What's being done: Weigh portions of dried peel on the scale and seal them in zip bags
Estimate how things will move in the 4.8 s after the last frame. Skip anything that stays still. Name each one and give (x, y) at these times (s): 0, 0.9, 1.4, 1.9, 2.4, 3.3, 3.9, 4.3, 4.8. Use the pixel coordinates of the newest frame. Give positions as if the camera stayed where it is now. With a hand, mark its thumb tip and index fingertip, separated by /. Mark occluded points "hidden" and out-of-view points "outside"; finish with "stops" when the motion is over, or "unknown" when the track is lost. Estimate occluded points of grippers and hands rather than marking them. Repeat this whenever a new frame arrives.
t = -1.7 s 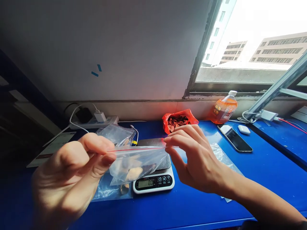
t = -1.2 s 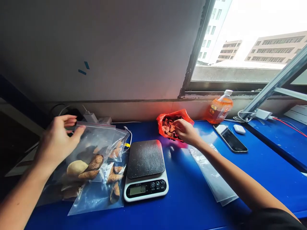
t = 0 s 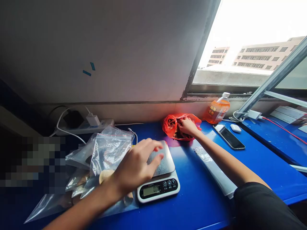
dark curled peel piece: hidden hidden hidden hidden (169, 147) (160, 163) (159, 162) (160, 163) (159, 159)
left hand: (163, 152)/(165, 149) (181, 126)/(180, 126) (137, 142)/(141, 137) (118, 156)/(122, 146) (160, 162)/(162, 143) (165, 166)/(165, 164) (165, 165)/(166, 165) (165, 166)/(167, 165) (169, 164)/(165, 163)
right hand: (179, 124)/(181, 124) (187, 127)/(185, 128) unknown

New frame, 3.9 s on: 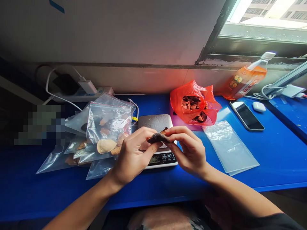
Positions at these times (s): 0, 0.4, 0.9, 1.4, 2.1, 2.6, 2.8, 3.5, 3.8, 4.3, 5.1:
dark curled peel piece: (155, 137) (156, 138) (155, 134) (156, 135) (156, 136) (148, 126) stops
dark brown peel piece: hidden hidden hidden hidden hidden (181, 124) (180, 122) (162, 144) (162, 142) (163, 136) (159, 135)
left hand: (161, 141)/(163, 141) (162, 142)/(164, 141) (166, 140)/(161, 138) (170, 143)/(163, 142) (169, 142)/(163, 142) (148, 130)/(148, 119) (146, 128)/(146, 118) (155, 144)/(164, 146) (156, 140)/(164, 140) (145, 129)/(150, 123) (118, 122)/(122, 119)
right hand: (169, 143)/(166, 144) (170, 143)/(167, 146) (170, 143)/(166, 143) (170, 144)/(167, 147) (170, 144)/(169, 147) (184, 131)/(186, 121) (182, 128)/(184, 117) (173, 145)/(170, 146) (167, 148)/(166, 148) (165, 136)/(166, 137) (198, 113)/(195, 115)

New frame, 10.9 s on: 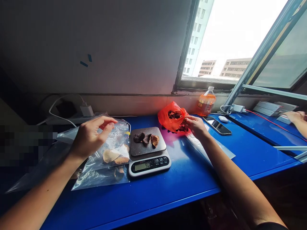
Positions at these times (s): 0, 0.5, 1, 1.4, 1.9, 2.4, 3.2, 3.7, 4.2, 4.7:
gray-brown peel piece: (186, 119) (187, 110) (146, 148) stops
left hand: (113, 125)/(116, 125) (117, 127)/(121, 128) (117, 130)/(123, 132) (117, 130)/(122, 131) (120, 132)/(124, 133) (119, 132)/(123, 133) (118, 131)/(122, 133) (119, 131)/(123, 133) (119, 131)/(123, 133) (120, 133)/(124, 134)
right hand: (183, 120)/(182, 119) (190, 111)/(187, 109) (153, 149)/(144, 153) (153, 148)/(138, 150) (175, 120)/(172, 113) (185, 124)/(180, 120) (192, 119)/(187, 116) (211, 134)/(204, 130) (201, 137)/(194, 134) unknown

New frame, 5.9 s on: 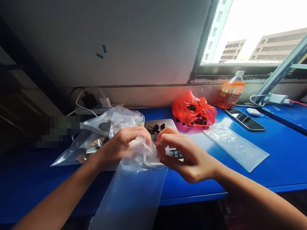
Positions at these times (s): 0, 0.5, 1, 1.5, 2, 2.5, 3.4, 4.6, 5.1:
clear zip bag: (134, 188) (159, 199) (159, 200) (152, 205) (147, 201) (143, 206) (140, 214) (143, 202) (141, 192)
dark curled peel piece: (153, 128) (153, 128) (153, 128) (153, 128) (153, 128) (153, 128) (153, 128) (153, 168) hidden
tan and brown peel piece: hidden hidden (168, 134) (175, 136) (162, 146) outside outside (142, 217) (144, 213)
gray-brown peel piece: (155, 137) (155, 137) (155, 137) (155, 137) (155, 137) (159, 138) (149, 205) (152, 204) (145, 188)
left hand: (148, 145)/(150, 151) (138, 158)/(137, 164) (146, 161)/(140, 163) (149, 162)/(140, 163) (153, 152)/(151, 152) (138, 154)/(137, 157) (148, 157)/(145, 161) (148, 143)/(146, 145) (145, 141)/(144, 142)
right hand: (163, 159)/(165, 162) (157, 154)/(163, 152) (170, 136)/(169, 135) (173, 138)/(172, 134) (163, 149)/(159, 148) (160, 146)/(160, 149) (157, 127)/(160, 122) (155, 141)/(156, 142) (159, 137)/(157, 141)

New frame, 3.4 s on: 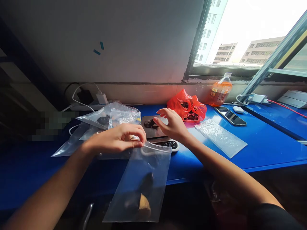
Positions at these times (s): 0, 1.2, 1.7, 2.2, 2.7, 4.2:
clear zip bag: (141, 182) (141, 171) (139, 166) (129, 172) (144, 171) (155, 176)
dark curled peel piece: (150, 123) (150, 154) hidden hidden hidden hidden
tan and brown peel piece: (144, 205) (141, 192) (142, 191) (126, 199) (139, 195) (157, 194)
gray-brown peel piece: (147, 183) (149, 183) (143, 171) (135, 181) (151, 182) (168, 183)
left hand: (145, 145)/(142, 149) (145, 134)/(143, 136) (142, 132)/(141, 134) (140, 135)/(138, 137) (148, 135)/(147, 135) (155, 133)/(152, 137)
right hand: (153, 121)/(156, 117) (152, 131)/(152, 133) (155, 128)/(154, 133) (171, 151)/(151, 145) (155, 133)/(157, 137) (157, 137)/(155, 126)

